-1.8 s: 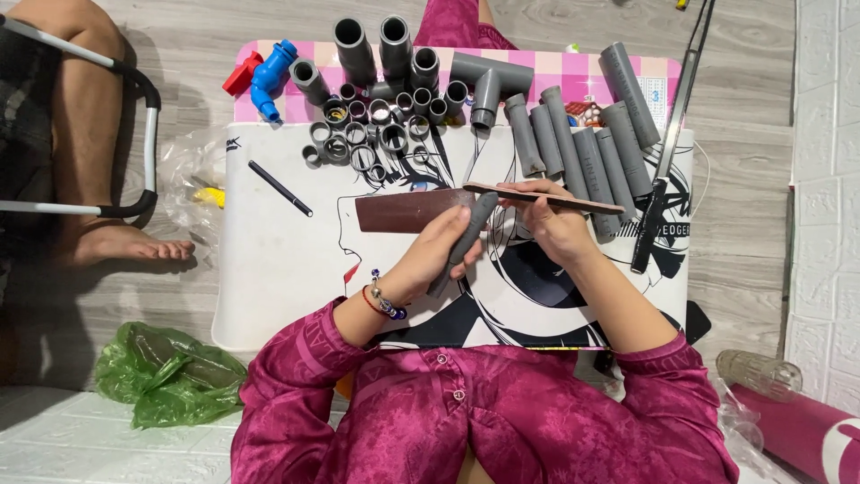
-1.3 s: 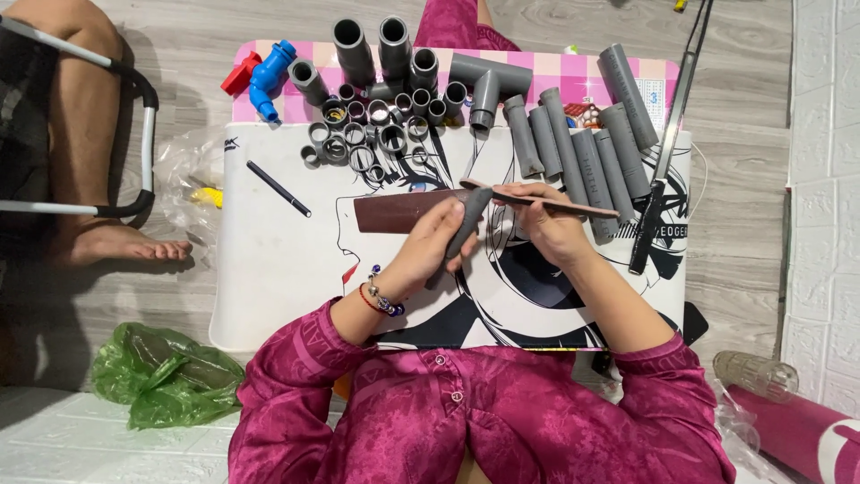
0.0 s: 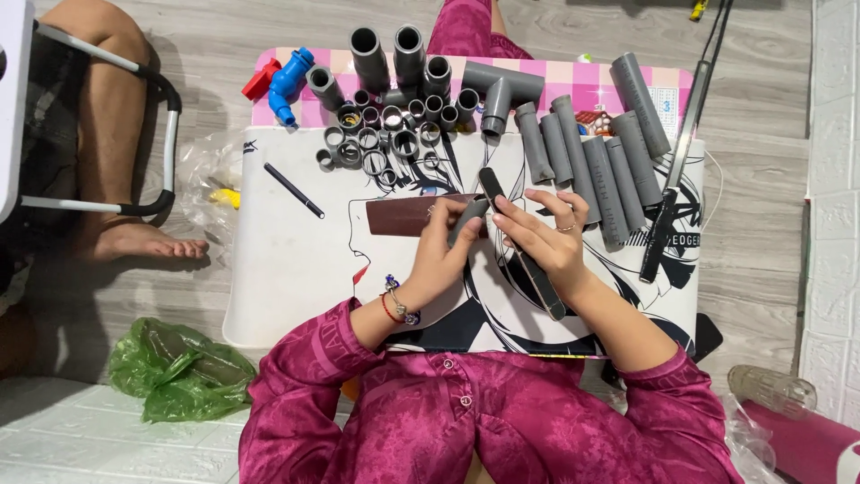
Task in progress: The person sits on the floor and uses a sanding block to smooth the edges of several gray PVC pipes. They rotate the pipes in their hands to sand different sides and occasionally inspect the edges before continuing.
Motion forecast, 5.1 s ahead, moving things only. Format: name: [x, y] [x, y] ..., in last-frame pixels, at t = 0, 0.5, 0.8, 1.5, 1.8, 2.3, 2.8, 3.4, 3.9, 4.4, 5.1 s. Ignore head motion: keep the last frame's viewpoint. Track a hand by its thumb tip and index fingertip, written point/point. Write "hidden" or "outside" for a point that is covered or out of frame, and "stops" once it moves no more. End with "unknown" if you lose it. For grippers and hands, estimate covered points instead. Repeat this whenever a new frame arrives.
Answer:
gray PVC pipe with tapered tip: [464, 226] [474, 244] [462, 229] [464, 228] [462, 222] [473, 222] [475, 252] [480, 255] [487, 258] [479, 249] [479, 249]
long black sanding file: [521, 243] [515, 246] [514, 250] [521, 246] [523, 248] [584, 247] [574, 201] [573, 212] [571, 221] [610, 204] [562, 238]
left hand: [478, 219]/[470, 211] [494, 238]/[483, 228] [486, 230]/[468, 212] [483, 227]/[462, 209] [483, 224]/[461, 210] [468, 216]/[474, 210] [473, 224]/[492, 234] [478, 228]/[492, 243] [486, 235]/[498, 242] [474, 221]/[486, 234] [475, 223]/[486, 237]
right hand: [497, 241]/[488, 216] [489, 242]/[483, 217] [488, 248]/[482, 223] [498, 246]/[491, 228] [501, 253]/[492, 232] [556, 249]/[552, 191] [551, 201]/[535, 195] [553, 213]/[540, 211] [538, 229]/[528, 224] [624, 193]/[561, 170] [530, 233]/[524, 217]

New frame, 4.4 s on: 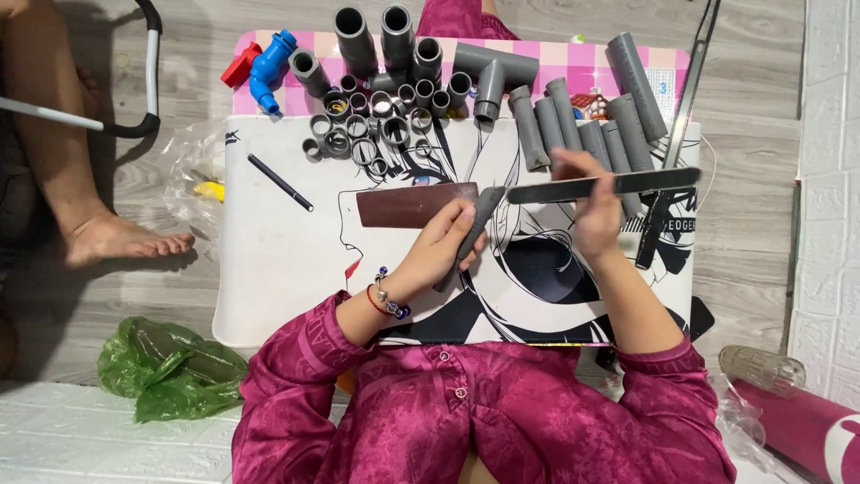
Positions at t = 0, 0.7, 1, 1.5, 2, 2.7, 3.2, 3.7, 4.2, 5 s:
long black sanding file: [603, 186] [555, 223] [542, 224] [524, 234] [559, 221] [576, 210] [567, 183] [577, 189] [577, 175] [549, 186]
left hand: [465, 208]/[478, 221] [467, 210]/[479, 224] [470, 213]/[480, 222] [476, 217]/[481, 215] [477, 221]/[482, 221] [479, 220]/[482, 220] [477, 225]/[491, 234] [471, 217]/[486, 227] [475, 224]/[490, 235] [471, 218]/[485, 226]
right hand: [618, 174]/[553, 152] [523, 219]/[516, 202] [510, 221]/[505, 204] [493, 226]/[494, 211] [528, 220]/[517, 207] [547, 210]/[529, 201] [562, 185]/[538, 191] [568, 186]/[539, 202] [560, 177]/[547, 164] [558, 184]/[544, 174]

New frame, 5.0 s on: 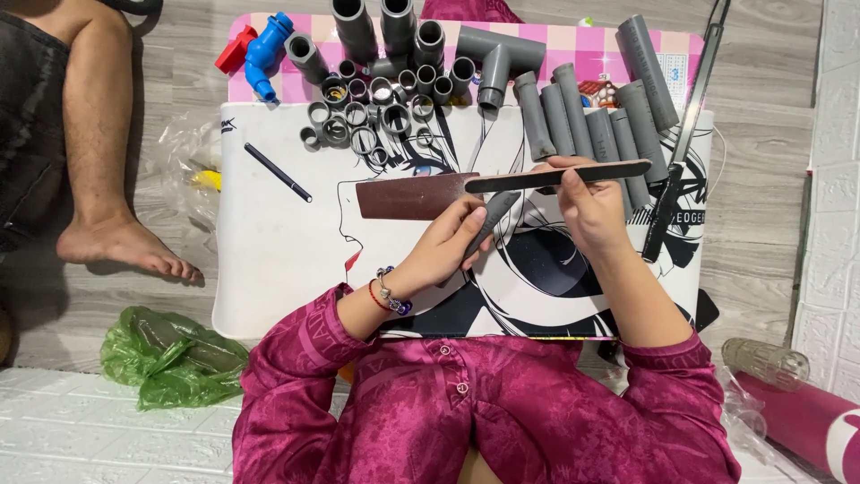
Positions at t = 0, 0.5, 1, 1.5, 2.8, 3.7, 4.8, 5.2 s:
long black sanding file: [558, 176] [543, 183] [546, 183] [534, 184] [551, 203] [556, 200] [554, 185] [553, 188]
left hand: [475, 209]/[490, 217] [472, 209]/[486, 222] [470, 203]/[485, 213] [477, 205]/[490, 207] [483, 212]/[490, 229] [480, 212]/[488, 226] [491, 225]/[499, 229] [494, 227]/[500, 231]
right hand: [567, 174]/[552, 163] [547, 189]/[527, 177] [556, 189]/[538, 182] [550, 189]/[530, 184] [512, 207]/[511, 188] [510, 196]/[518, 190] [527, 192]/[530, 209] [524, 199]/[534, 212]

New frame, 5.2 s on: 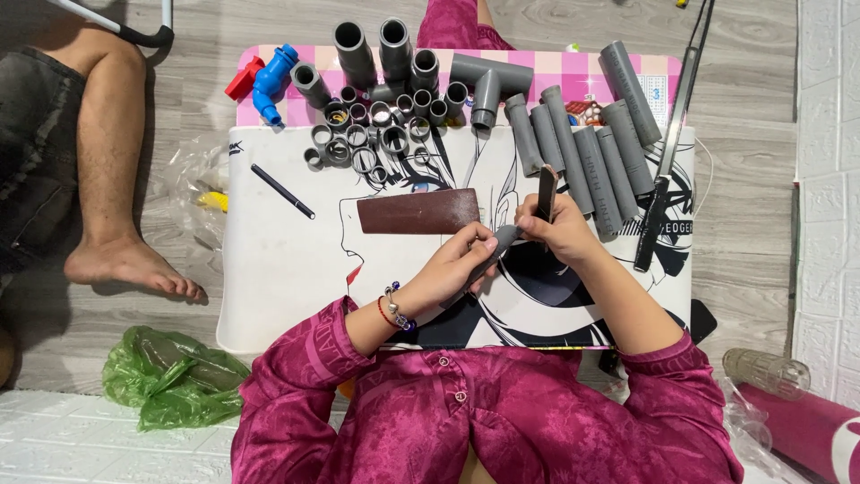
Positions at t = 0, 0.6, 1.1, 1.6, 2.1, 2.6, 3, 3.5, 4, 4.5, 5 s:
gray PVC pipe with tapered tip: [484, 258] [484, 260] [479, 264] [477, 259] [476, 256] [472, 249] [475, 250] [470, 255] [462, 252] stops
long black sanding file: [546, 204] [547, 205] [546, 200] [548, 194] [568, 188] [570, 193] [559, 183] [551, 184] stops
left hand: [490, 242]/[496, 246] [490, 242]/[496, 248] [485, 233]/[492, 245] [482, 230]/[487, 241] [477, 226]/[483, 235] [465, 215]/[483, 199] [474, 218]/[484, 180] [470, 217]/[487, 186] [462, 209]/[472, 182] stops
right hand: [518, 215]/[528, 227] [521, 209]/[530, 229] [522, 212]/[525, 225] [525, 204]/[523, 210] [551, 175]/[543, 194] [557, 172]/[543, 190] [535, 192]/[546, 167] [528, 198]/[532, 174] stops

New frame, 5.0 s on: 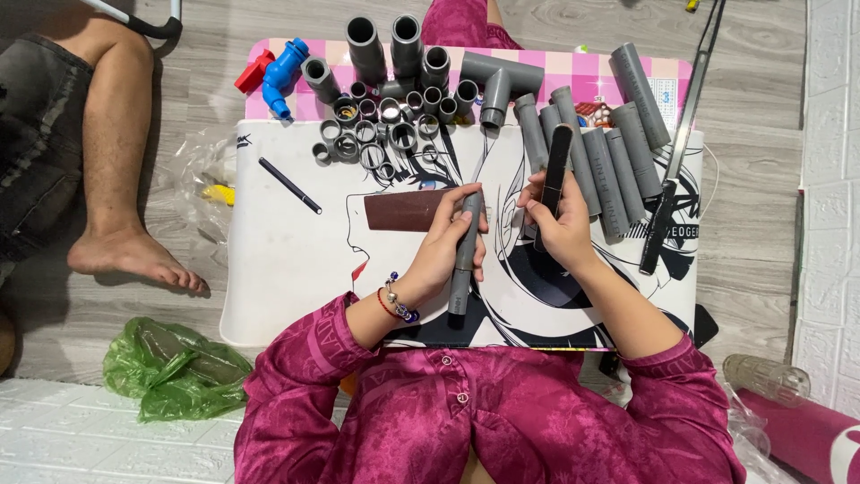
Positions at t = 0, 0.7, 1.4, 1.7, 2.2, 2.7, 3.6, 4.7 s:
gray PVC pipe with tapered tip: [465, 253] [466, 258] [448, 253] [447, 253] [447, 255] [448, 257] hidden [402, 280]
long black sanding file: [552, 186] [550, 186] [547, 188] [545, 188] [543, 189] [543, 188] [699, 273] [718, 225]
pink lap table with printed mat: [464, 195] [464, 195] [464, 195] [464, 195] [464, 195] [464, 195] [455, 195] [447, 211]
left hand: [464, 213]/[476, 183] [469, 213]/[486, 194] [440, 189]/[451, 211] [439, 194]/[446, 216] [444, 195]/[443, 222] [447, 199]/[445, 222] [228, 240]/[233, 253] [425, 223]/[445, 246]
right hand: [530, 200]/[533, 179] [529, 202]/[531, 180] [525, 202]/[527, 181] [524, 203]/[526, 184] [524, 205]/[523, 185] [523, 204]/[523, 184] [691, 286]/[676, 296] [701, 214]/[681, 230]

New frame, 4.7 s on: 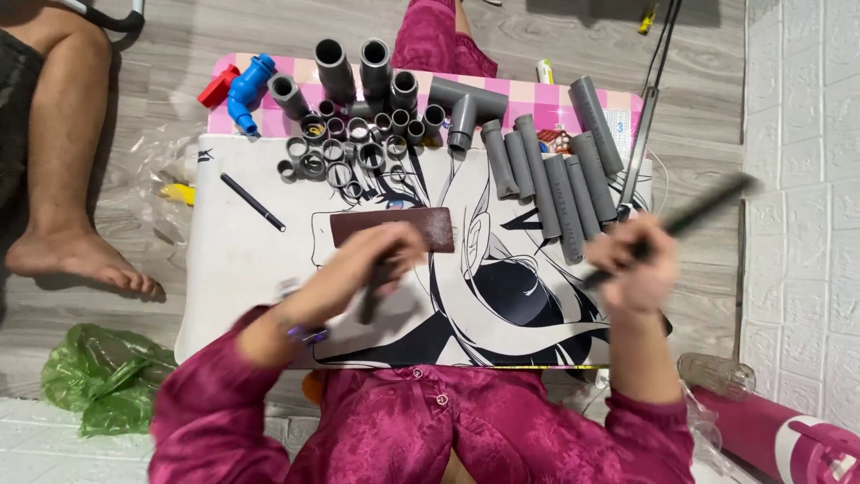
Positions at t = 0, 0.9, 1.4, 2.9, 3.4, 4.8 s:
gray PVC pipe with tapered tip: [375, 285] [439, 264] [447, 259] [463, 261] [493, 242] [467, 269]
long black sanding file: [668, 231] [514, 227] [480, 209] stops
left hand: [397, 229]/[417, 251] [448, 241]/[455, 205] [436, 233]/[425, 202] [431, 251]/[420, 220] stops
right hand: [653, 222]/[636, 235] [490, 221]/[490, 204] [464, 256]/[449, 233] [450, 258]/[455, 251] [480, 250]/[479, 227] [445, 244]/[436, 236]

